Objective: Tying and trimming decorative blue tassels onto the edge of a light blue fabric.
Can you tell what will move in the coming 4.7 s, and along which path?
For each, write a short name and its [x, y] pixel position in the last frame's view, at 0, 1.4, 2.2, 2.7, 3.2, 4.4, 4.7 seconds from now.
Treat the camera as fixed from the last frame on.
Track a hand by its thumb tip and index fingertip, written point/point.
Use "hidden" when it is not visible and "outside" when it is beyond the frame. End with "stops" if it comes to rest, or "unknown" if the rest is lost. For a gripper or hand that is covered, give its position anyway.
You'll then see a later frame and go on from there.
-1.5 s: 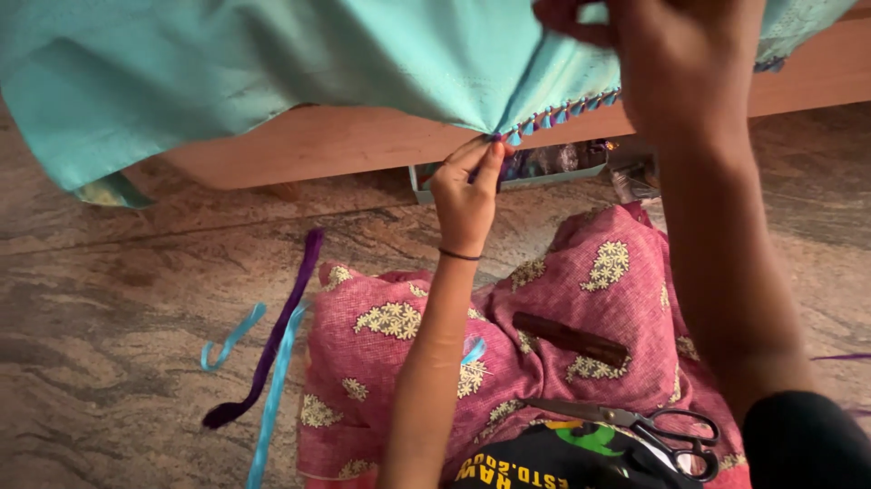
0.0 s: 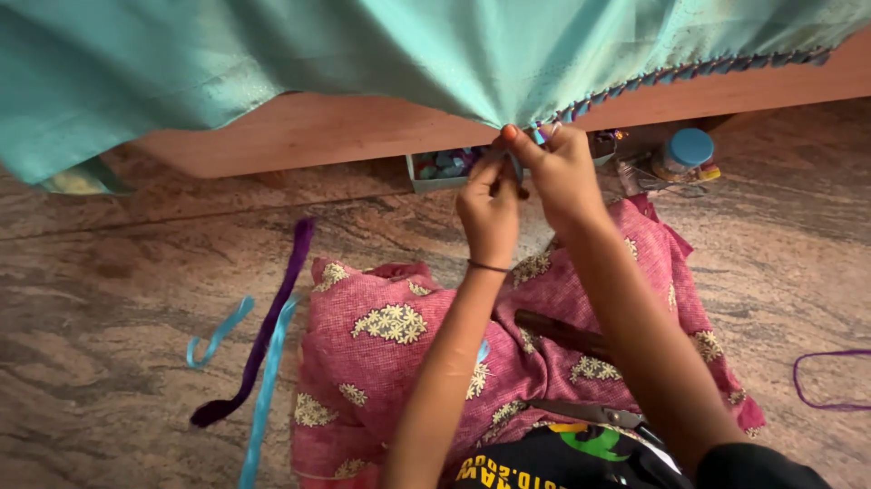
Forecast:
blue and purple thread bundle: [516, 166] [567, 169] [586, 164] [553, 176] [524, 152] [515, 166] [519, 144]
left hand: [506, 165]/[505, 145] [523, 130]/[535, 122] [539, 132]/[543, 123] [532, 126]/[528, 122] [518, 138]/[526, 135] [521, 116]/[531, 123] [521, 112]/[532, 118]
right hand: [508, 136]/[505, 146] [611, 222]/[589, 230] [634, 207]/[606, 210] [578, 245]/[556, 241] [521, 218]/[513, 205] [542, 259]/[547, 223] [567, 318]/[558, 309]

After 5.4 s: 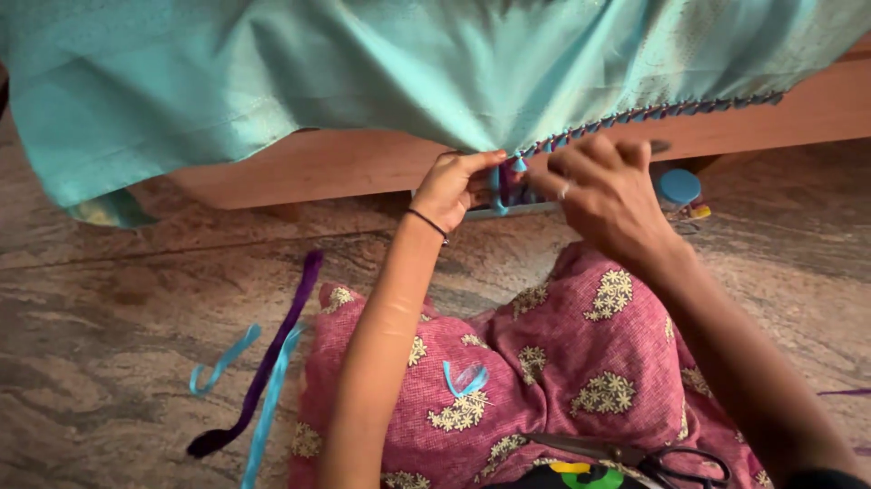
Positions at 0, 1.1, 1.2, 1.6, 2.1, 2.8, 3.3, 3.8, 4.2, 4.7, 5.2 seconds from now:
dark brown comb: [599, 163] [552, 199] [547, 202] [579, 342] [541, 351] stops
blue and purple thread bundle: [501, 186] [497, 197] [495, 205] [492, 193] [513, 192] [510, 185] [506, 173] [495, 180] [486, 185] [475, 192] hidden
thin gold thread: hidden hidden hidden hidden hidden hidden hidden hidden [387, 3] [477, 155] [514, 131]
left hand: [499, 155]/[509, 159] [495, 155]/[499, 174] [495, 154]/[503, 171] [497, 170]/[508, 177] [509, 184]/[518, 181] [509, 156]/[517, 167] [505, 165]/[502, 163] [512, 173]/[511, 173] [508, 170]/[508, 172] [496, 167]/[494, 169] [491, 160]/[488, 159]
right hand: [566, 196]/[536, 179] [553, 197]/[527, 193] [549, 207]/[525, 203] [574, 317]/[560, 315] [512, 157]/[501, 170] [511, 178]/[497, 185] [540, 113]/[538, 94] outside [413, 30]/[405, 13] [482, 143]/[480, 142] [531, 98]/[532, 90]

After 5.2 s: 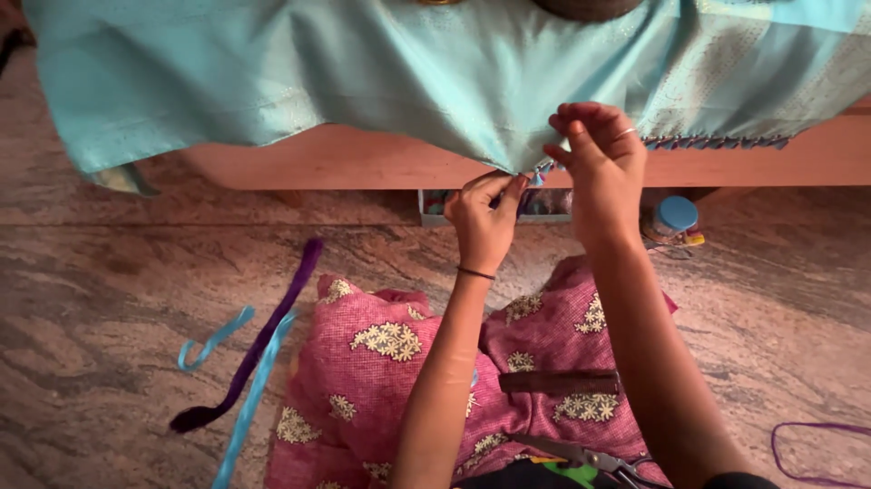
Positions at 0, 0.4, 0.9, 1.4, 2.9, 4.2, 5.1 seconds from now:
thin gold thread: [550, 152] [537, 138] [513, 142] hidden hidden hidden [535, 155]
left hand: [522, 177]/[518, 175] [520, 173]/[520, 172] [517, 173]/[514, 175] [507, 168]/[501, 166] [502, 167]/[497, 164] [508, 170]/[503, 166] [520, 173]/[521, 173]
right hand: [572, 123]/[575, 115] [552, 107]/[551, 96] [512, 104]/[509, 103] [562, 270]/[558, 274] [723, 465]/[685, 467] [770, 462]/[765, 470] [561, 142]/[541, 139]

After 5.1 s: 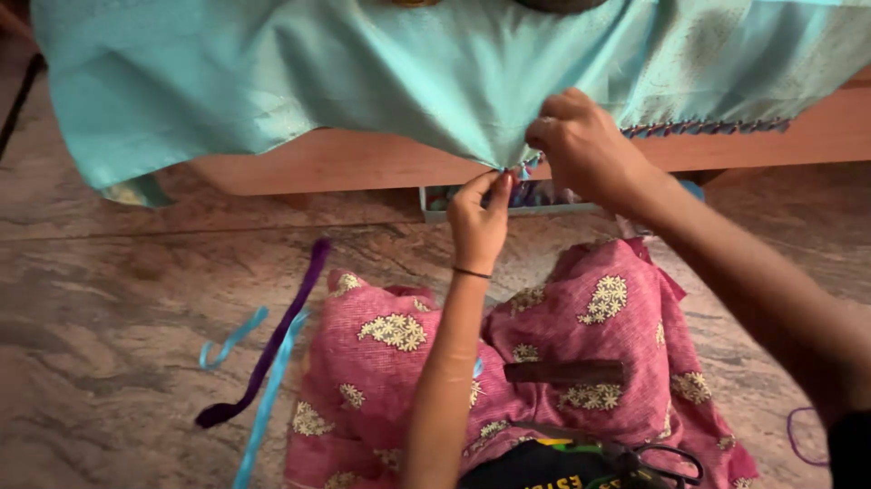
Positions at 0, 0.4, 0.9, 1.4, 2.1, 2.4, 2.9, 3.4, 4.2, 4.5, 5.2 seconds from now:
blue and purple thread bundle: [491, 210] [488, 211] [494, 215] [494, 195] [491, 208] [487, 190] [485, 189] [492, 205] [497, 202] [501, 189] [518, 191]
thin gold thread: [523, 158] [514, 166] [503, 175] [498, 177] [492, 180] [494, 179] [490, 176] [485, 174] [447, 165] [456, 164] [508, 180]
left hand: [509, 175]/[511, 176] [506, 184]/[505, 182] [496, 183]/[506, 181] [495, 181]/[496, 179] [488, 185]/[497, 184] [485, 182]/[484, 179] [486, 183]/[482, 177] [482, 179]/[489, 182] [481, 172]/[476, 184] [492, 177]/[487, 186] [515, 182]/[500, 175]
right hand: [546, 144]/[526, 141] [468, 176]/[476, 161] [510, 187]/[504, 173] [508, 174]/[490, 166] [502, 190]/[497, 178] [522, 187]/[515, 173] [468, 163]/[469, 157] [498, 184]/[491, 170] [514, 196]/[511, 180] [508, 165]/[508, 163] [514, 171]/[510, 173]

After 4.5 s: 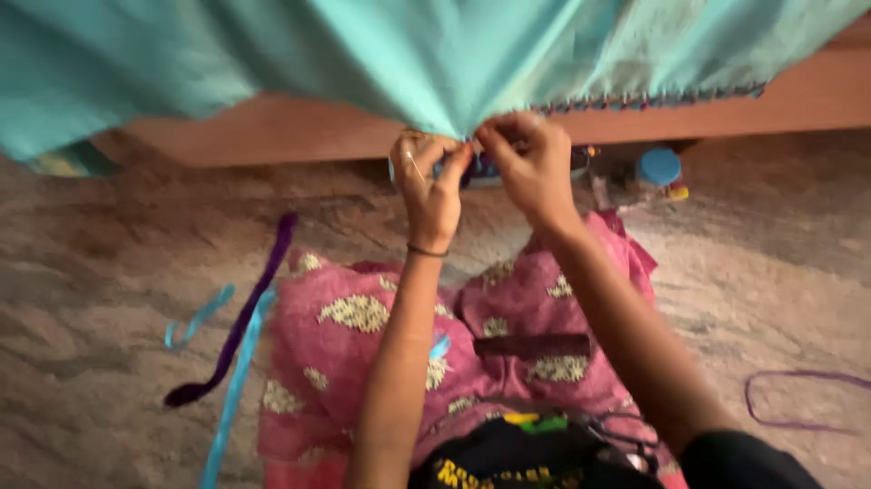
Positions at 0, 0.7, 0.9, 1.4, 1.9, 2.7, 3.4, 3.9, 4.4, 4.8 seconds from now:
blue and purple thread bundle: [470, 166] [494, 169] stops
thin gold thread: [429, 137] [484, 153] [492, 186] [489, 147] [487, 150] [483, 151] [503, 151] [484, 139] [492, 144] [483, 146]
left hand: [468, 151]/[463, 160] [490, 156]/[474, 149] [478, 152]/[479, 141] [479, 148]/[478, 145] [480, 152]/[473, 152] [464, 145]/[458, 147] [499, 159]/[492, 148] [481, 150]/[475, 144] stops
right hand: [484, 136]/[485, 133] [492, 142]/[488, 144] [494, 143]/[491, 144] [499, 151]/[502, 149] [493, 159]/[495, 147] [501, 154]/[504, 155] [517, 155]/[518, 152] [502, 145]/[498, 119] [505, 148]/[504, 124] [500, 147]/[508, 123]

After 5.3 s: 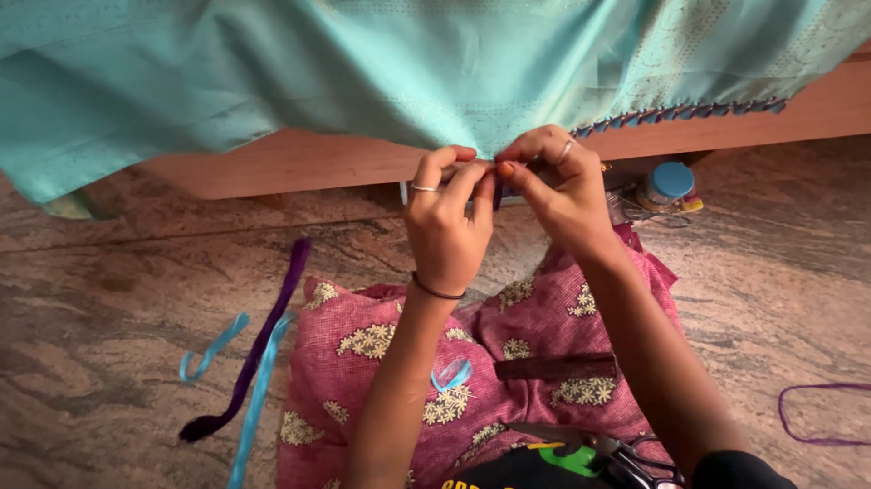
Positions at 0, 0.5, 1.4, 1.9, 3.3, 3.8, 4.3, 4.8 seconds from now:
thin gold thread: [493, 164] [485, 171] [484, 168] [486, 166] [490, 153] [488, 151] [492, 158] [512, 141]
left hand: [489, 172]/[481, 164] [467, 172]/[467, 178] [464, 160]/[465, 175] [471, 173]/[465, 166] [480, 157]/[472, 152] [461, 154]/[453, 156] [483, 160]/[477, 161] [480, 145]/[505, 153]
right hand: [501, 170]/[505, 152] [523, 158]/[516, 157] [509, 169]/[505, 168] [509, 169]/[505, 170] [506, 153]/[506, 143] [517, 154]/[521, 153] [501, 163]/[505, 164] [536, 139]/[534, 136]

